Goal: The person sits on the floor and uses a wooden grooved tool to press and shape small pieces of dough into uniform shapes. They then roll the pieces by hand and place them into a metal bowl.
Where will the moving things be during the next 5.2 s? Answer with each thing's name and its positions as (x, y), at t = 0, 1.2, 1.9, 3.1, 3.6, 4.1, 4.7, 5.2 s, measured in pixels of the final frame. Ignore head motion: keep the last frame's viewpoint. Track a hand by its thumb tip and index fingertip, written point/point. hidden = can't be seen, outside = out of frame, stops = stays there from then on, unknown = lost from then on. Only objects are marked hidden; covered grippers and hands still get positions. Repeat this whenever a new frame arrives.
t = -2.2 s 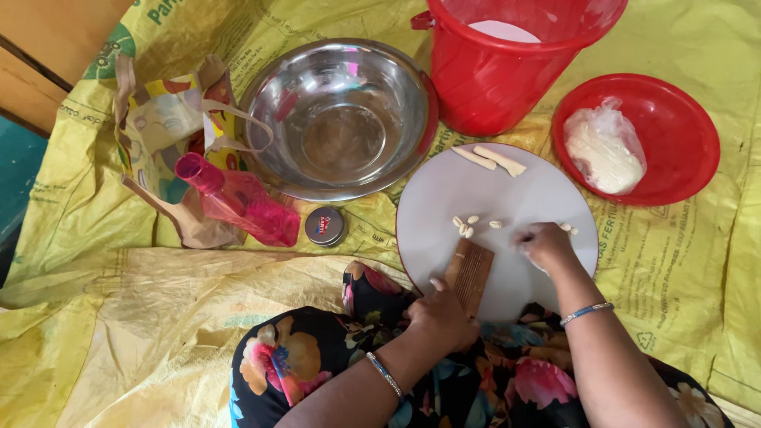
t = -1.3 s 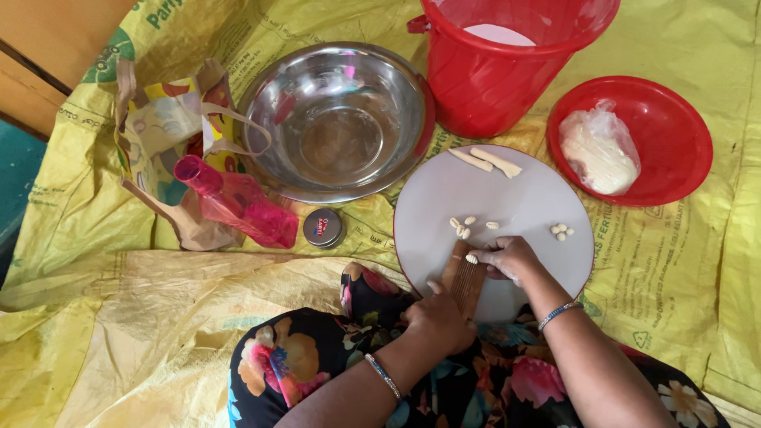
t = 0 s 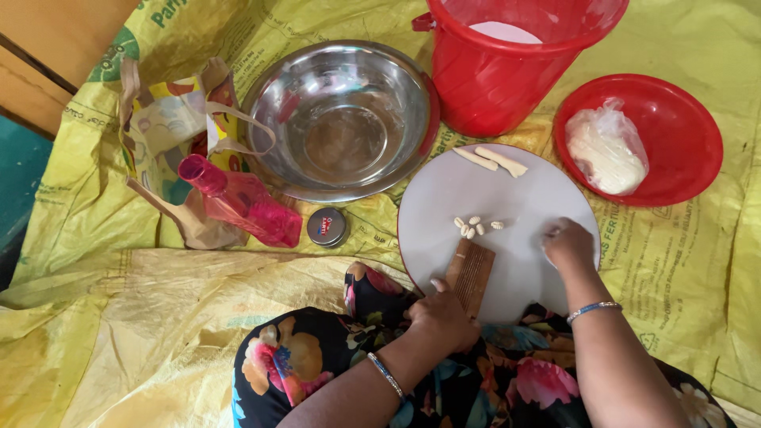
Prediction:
small dough piece: hidden hidden hidden hidden hidden hidden (486, 242) (467, 262)
right hand: (542, 238)/(550, 231) (482, 245)/(486, 247) (523, 226)/(519, 217) (466, 256)/(482, 254) (497, 234)/(490, 238) (543, 225)/(542, 217) (487, 248)/(486, 242) (465, 263)/(479, 255)

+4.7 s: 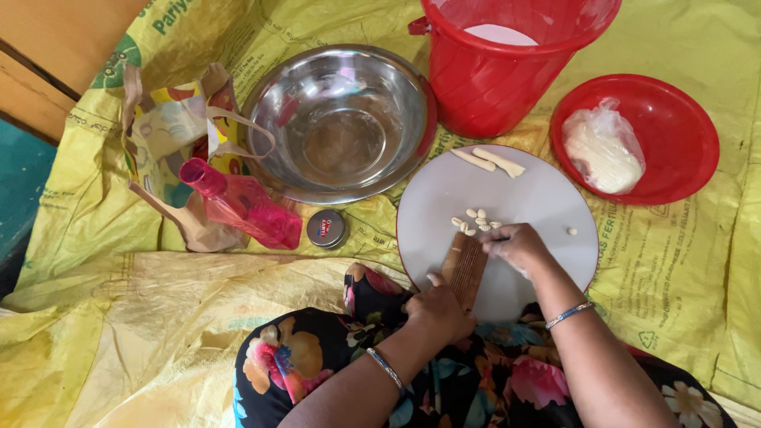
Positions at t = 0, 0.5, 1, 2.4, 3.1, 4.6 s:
wooden grooved board: (464, 273) (462, 273) (462, 273) (463, 274) (469, 282) (419, 239)
small dough piece: (485, 243) (467, 262) (475, 242) stops
small dough piece: (572, 231) (572, 231) (572, 231) (470, 259) (488, 252) (488, 252)
left hand: (474, 320)/(427, 271) (476, 320)/(427, 273) (477, 322)/(428, 271) (476, 320)/(428, 271) (480, 328)/(433, 277) (434, 272)/(385, 240)
right hand: (486, 248)/(485, 242) (465, 264)/(479, 256) (480, 239)/(483, 240) (469, 256)/(485, 256) (514, 231)/(506, 239) (512, 235)/(506, 239)

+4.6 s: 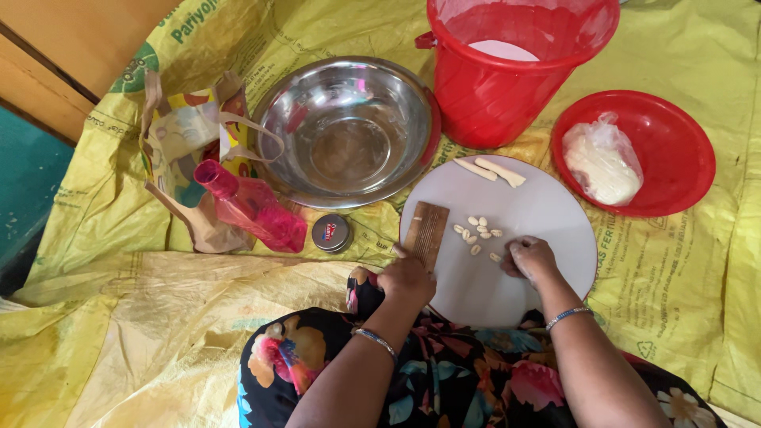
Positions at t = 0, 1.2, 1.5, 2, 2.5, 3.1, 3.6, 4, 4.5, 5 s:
wooden grooved board: (422, 244) (412, 255) stops
handful of shaped dough pieces: (477, 229) (482, 237) (476, 248) (483, 241) (504, 236) (383, 159) (332, 156) stops
small dough piece: (476, 250) (476, 250) (476, 250) (476, 250) (476, 250) (476, 250) (476, 250) (470, 246) (465, 253) (415, 182)
small dough piece: (495, 257) (495, 257) (495, 257) (495, 257) (495, 257) (495, 257) (495, 257) (485, 256) (474, 255) (428, 182)
left hand: (436, 276)/(390, 244) (378, 206)/(349, 207) (396, 209)/(361, 214) (389, 209)/(361, 213) (387, 212)/(360, 216) (391, 231)/(370, 234) (388, 232)/(372, 235) (385, 232)/(369, 236) (385, 233)/(373, 237) (396, 240)/(382, 237)
right hand: (512, 243)/(507, 247) (477, 250)/(473, 231) (472, 266)/(466, 242) (480, 252)/(484, 243) (514, 216)/(500, 222) (420, 128)/(404, 139) (468, 227)/(474, 212) (475, 253)/(475, 246) (463, 266)/(466, 261) (426, 162)/(414, 163)

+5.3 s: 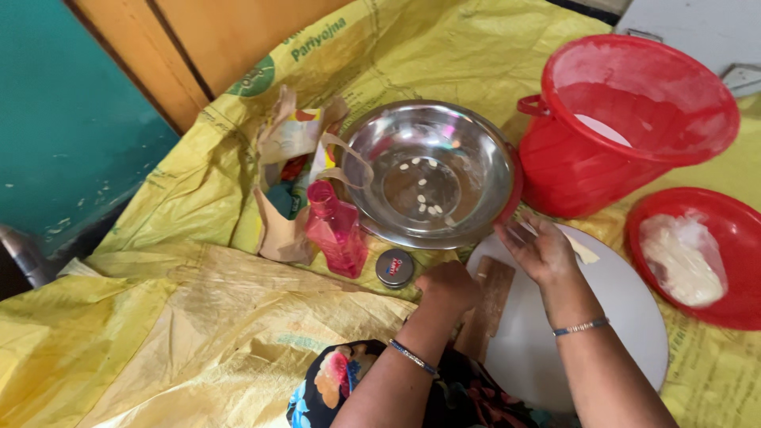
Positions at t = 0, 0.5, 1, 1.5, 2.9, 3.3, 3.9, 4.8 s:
thin dough strip: (558, 235) (558, 235) (547, 229) (547, 274) (591, 316) (488, 274) (531, 278) (493, 284)
left hand: (477, 284)/(455, 280) (477, 285)/(456, 284) (480, 294)/(461, 286) (488, 286)/(462, 286) (559, 336)/(537, 281) (448, 247)/(451, 225) (479, 260)/(505, 248) (449, 234)/(455, 211)
right hand: (536, 217)/(522, 214) (567, 286)/(572, 278) (540, 247)/(548, 231) (540, 284)/(548, 282) (608, 289)/(558, 260) (523, 312)/(483, 272) (543, 280)/(524, 242) (509, 304)/(480, 266)

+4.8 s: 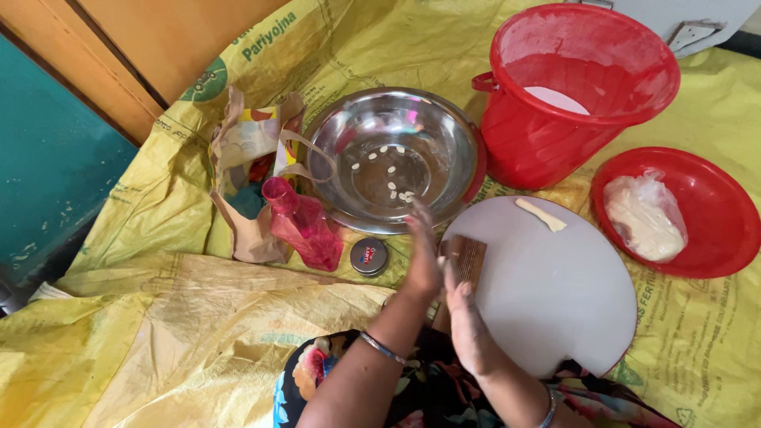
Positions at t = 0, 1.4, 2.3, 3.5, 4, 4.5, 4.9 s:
thin dough strip: (444, 264) (460, 265) (468, 247) (488, 289) (496, 289) (493, 280) (496, 287)
left hand: (414, 221)/(423, 198) (481, 262)/(479, 255) (485, 247)/(489, 241) (506, 273)/(508, 288) (513, 278)/(515, 285) (503, 266)/(510, 273) (518, 286)/(519, 293)
right hand: (474, 282)/(449, 249) (486, 271)/(488, 256) (510, 257)/(511, 245) (520, 290)/(523, 277) (529, 281)/(540, 276) (522, 287)/(526, 271) (528, 296)/(548, 263)

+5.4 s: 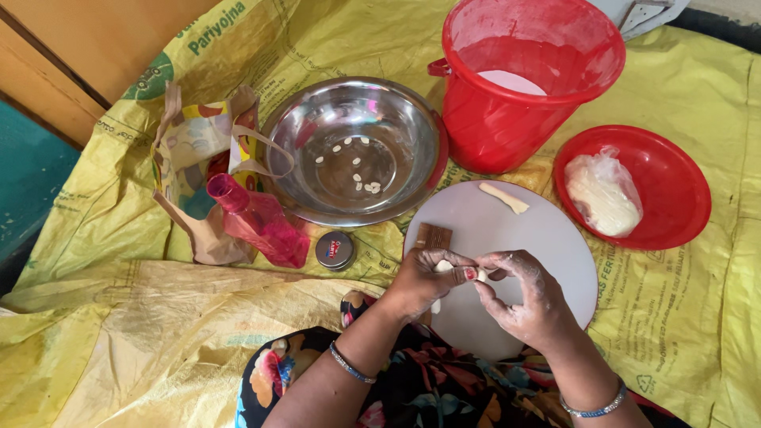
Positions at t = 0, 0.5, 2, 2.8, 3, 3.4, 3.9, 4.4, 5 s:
thin dough strip: (445, 270) (445, 271) (434, 273) (436, 296) (432, 303) (441, 259) (464, 259) (473, 257) (472, 256)
left hand: (473, 275)/(473, 269) (471, 278)/(476, 265) (457, 267)/(457, 250) (457, 252)/(468, 248) (462, 270)/(469, 249) (459, 263)/(465, 253) (477, 270)/(480, 252) (471, 265)/(472, 249) (470, 264)/(471, 250)
right hand: (479, 281)/(497, 255) (480, 278)/(502, 248) (467, 276)/(467, 262) (463, 288)/(466, 277) (473, 274)/(476, 265) (503, 252)/(505, 243) (488, 263)/(491, 249) (483, 268)/(480, 251) (482, 267)/(474, 255)

